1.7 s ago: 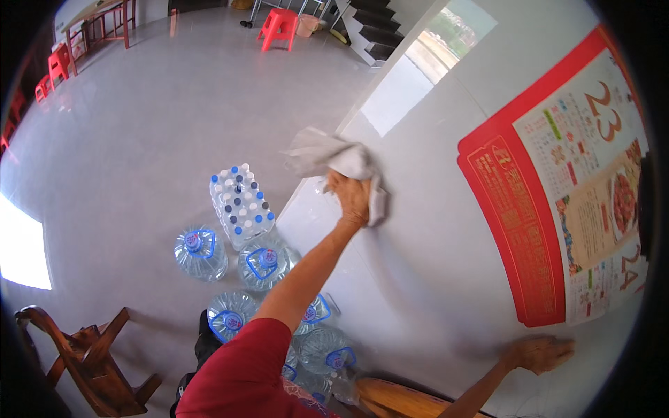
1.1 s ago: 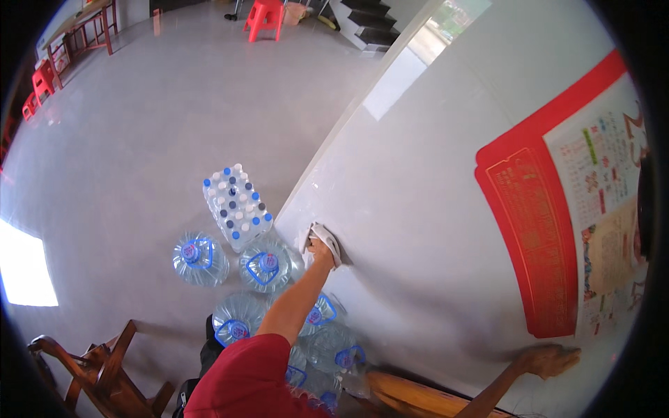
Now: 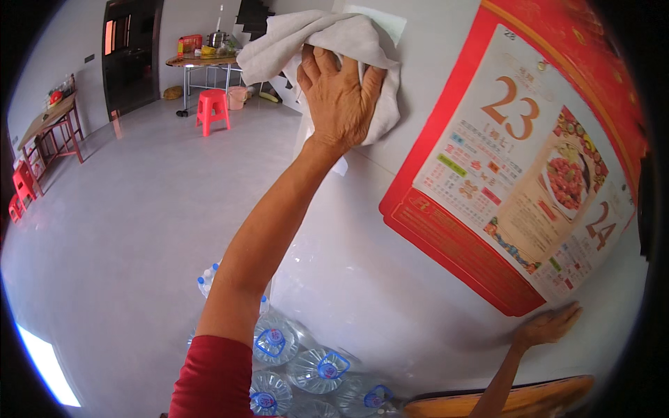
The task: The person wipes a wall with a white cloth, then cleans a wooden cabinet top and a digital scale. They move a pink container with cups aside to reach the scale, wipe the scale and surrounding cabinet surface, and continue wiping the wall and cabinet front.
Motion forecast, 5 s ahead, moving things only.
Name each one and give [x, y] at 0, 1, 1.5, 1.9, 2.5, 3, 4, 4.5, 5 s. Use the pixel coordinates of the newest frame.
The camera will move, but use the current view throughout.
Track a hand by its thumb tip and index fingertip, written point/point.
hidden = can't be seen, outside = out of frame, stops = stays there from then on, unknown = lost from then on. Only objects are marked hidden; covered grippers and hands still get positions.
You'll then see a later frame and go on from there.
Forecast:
white cleaning cloth: [329, 54] [299, 189] [333, 134] [352, 114] [297, 223] [355, 113] [379, 81] [352, 145] [401, 60]
left hand: [384, 70]/[365, 40] [335, 211]/[323, 186] [341, 159]/[345, 142] [343, 148]/[353, 134] [300, 228]/[311, 227] [356, 141]/[370, 124] [387, 110]/[397, 89] [344, 179]/[361, 144] [407, 68]/[414, 57]
right hand: [555, 313]/[580, 302] [480, 347]/[502, 327] [364, 152]/[393, 123] [365, 149]/[387, 120] [370, 145]/[386, 113] [370, 153]/[392, 124] [332, 100]/[344, 63] [320, 92]/[354, 63] [333, 91]/[355, 64]

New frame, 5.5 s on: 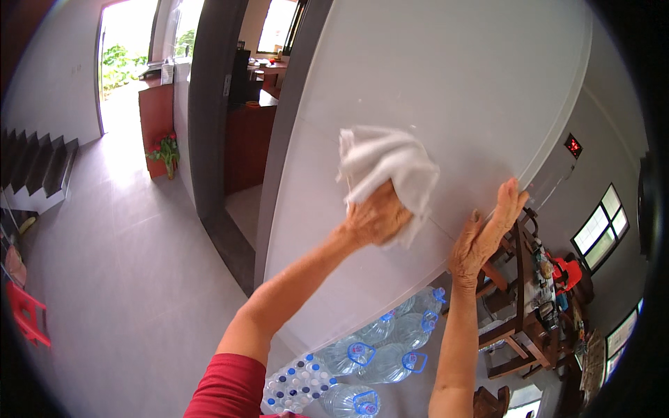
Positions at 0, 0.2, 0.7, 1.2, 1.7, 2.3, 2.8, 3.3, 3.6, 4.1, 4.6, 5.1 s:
white cleaning cloth: [389, 170] [351, 117] [291, 159] [385, 272] [296, 186] [307, 309] [377, 266] [313, 277] [292, 288] [286, 257] [332, 283] [320, 325]
left hand: [417, 208]/[417, 179] [387, 145]/[374, 114] [317, 150]/[299, 142] [418, 307]/[419, 279] [327, 196]/[316, 183] [314, 300]/[309, 299] [430, 287]/[416, 265] [344, 283]/[336, 274] [314, 293]/[303, 280] [303, 255]/[293, 253] [365, 283]/[346, 270] [315, 322]/[318, 323]
right hand: [477, 210]/[504, 184] [480, 212]/[506, 186] [481, 212]/[500, 185] [475, 206]/[490, 177] [484, 210]/[480, 195] [481, 209]/[475, 201] [476, 202]/[465, 181] [491, 204]/[478, 193] [505, 215]/[497, 198] [503, 217]/[497, 199] [506, 212]/[498, 197] [508, 209]/[494, 198]

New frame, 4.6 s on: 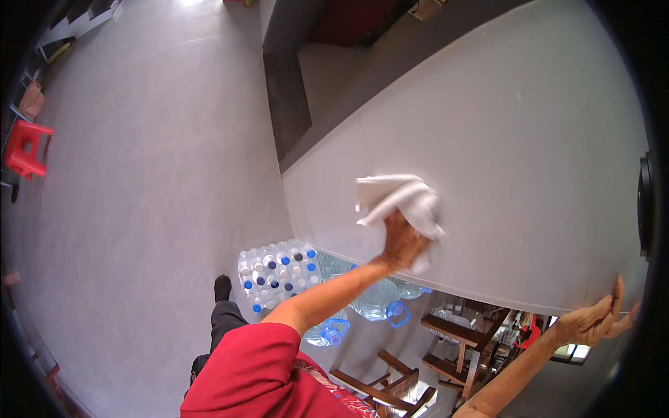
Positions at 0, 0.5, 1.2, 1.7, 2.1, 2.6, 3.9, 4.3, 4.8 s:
white cleaning cloth: [402, 206] [341, 226] [507, 195] [577, 41] [594, 124] [422, 186] [346, 141] [403, 20] [355, 80]
left hand: [438, 230]/[428, 201] [339, 221]/[341, 222] [509, 247]/[521, 212] [595, 111]/[601, 91] [593, 203]/[601, 173] [446, 210]/[445, 184] [360, 141]/[358, 130] [425, 45]/[425, 30] [378, 99]/[376, 91]
right hand: [608, 303]/[613, 281] [607, 298]/[609, 277] [604, 283]/[623, 264] [600, 288]/[623, 276] [605, 295]/[624, 280] [613, 286]/[630, 274] [610, 296]/[630, 289] unknown

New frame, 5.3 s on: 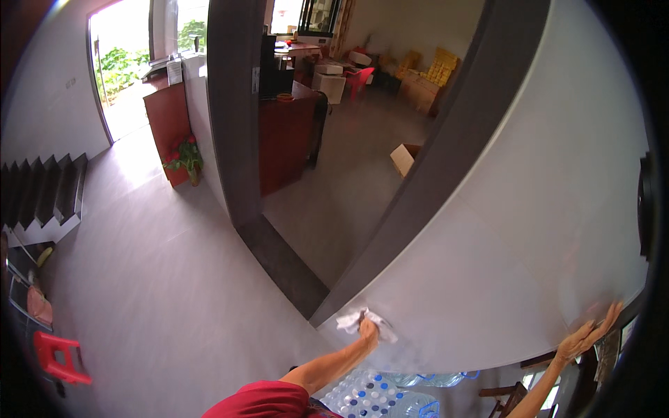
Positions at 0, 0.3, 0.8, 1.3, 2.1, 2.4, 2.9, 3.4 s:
white cleaning cloth: [365, 322] [349, 359] [202, 283] [185, 223] [229, 51] [229, 28] [226, 11] [226, 29]
left hand: [367, 314]/[372, 317] [350, 359]/[363, 356] [216, 290]/[218, 282] [191, 221]/[193, 217] [240, 51]/[240, 43] [240, 30]/[237, 23] [238, 12]/[239, 10] [237, 32]/[235, 23]
right hand: [596, 320]/[614, 302] [588, 327]/[606, 316] [241, 292]/[237, 284] [220, 238]/[221, 235] [219, 28]/[226, 17] stops

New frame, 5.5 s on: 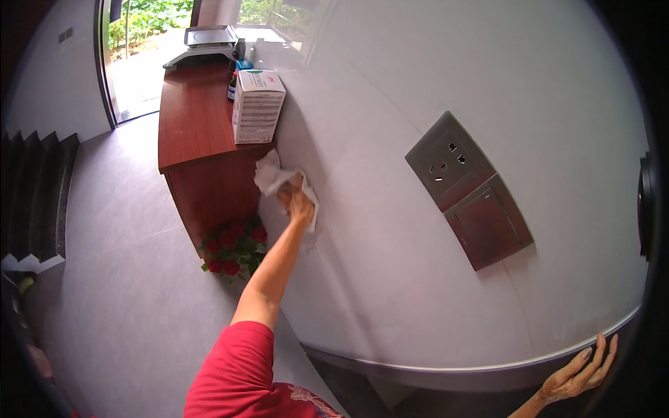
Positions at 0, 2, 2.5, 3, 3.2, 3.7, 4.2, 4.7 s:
white cleaning cloth: [284, 185] [276, 215] [283, 187] [371, 307] [388, 331] [301, 254] [336, 343] [364, 300]
left hand: [316, 172]/[303, 167] [283, 198]/[282, 196] [300, 189]/[294, 181] [396, 342]/[397, 322] [407, 358]/[409, 341] [312, 250]/[304, 244] [333, 318]/[337, 322] [394, 320]/[390, 306]

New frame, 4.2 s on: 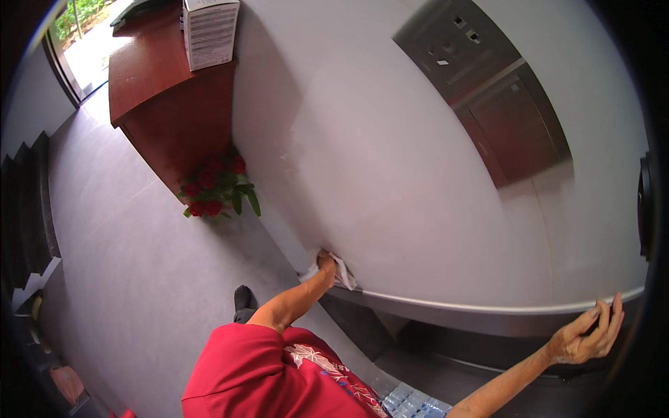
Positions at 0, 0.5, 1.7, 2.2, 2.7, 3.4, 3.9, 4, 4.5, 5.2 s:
white cleaning cloth: [330, 271] [355, 223] [246, 118] [345, 267] [345, 275] [168, 246] [123, 91] [143, 91] [168, 60] [171, 22]
left hand: [324, 244]/[329, 247] [390, 243]/[384, 228] [258, 107]/[251, 105] [331, 241]/[341, 247] [371, 258]/[365, 262] [160, 224]/[185, 225] [78, 182]/[90, 182] [79, 185]/[88, 186] [85, 184]/[91, 186] [76, 185]/[81, 189]
right hand: [601, 306]/[605, 294] [594, 289]/[594, 280] unknown

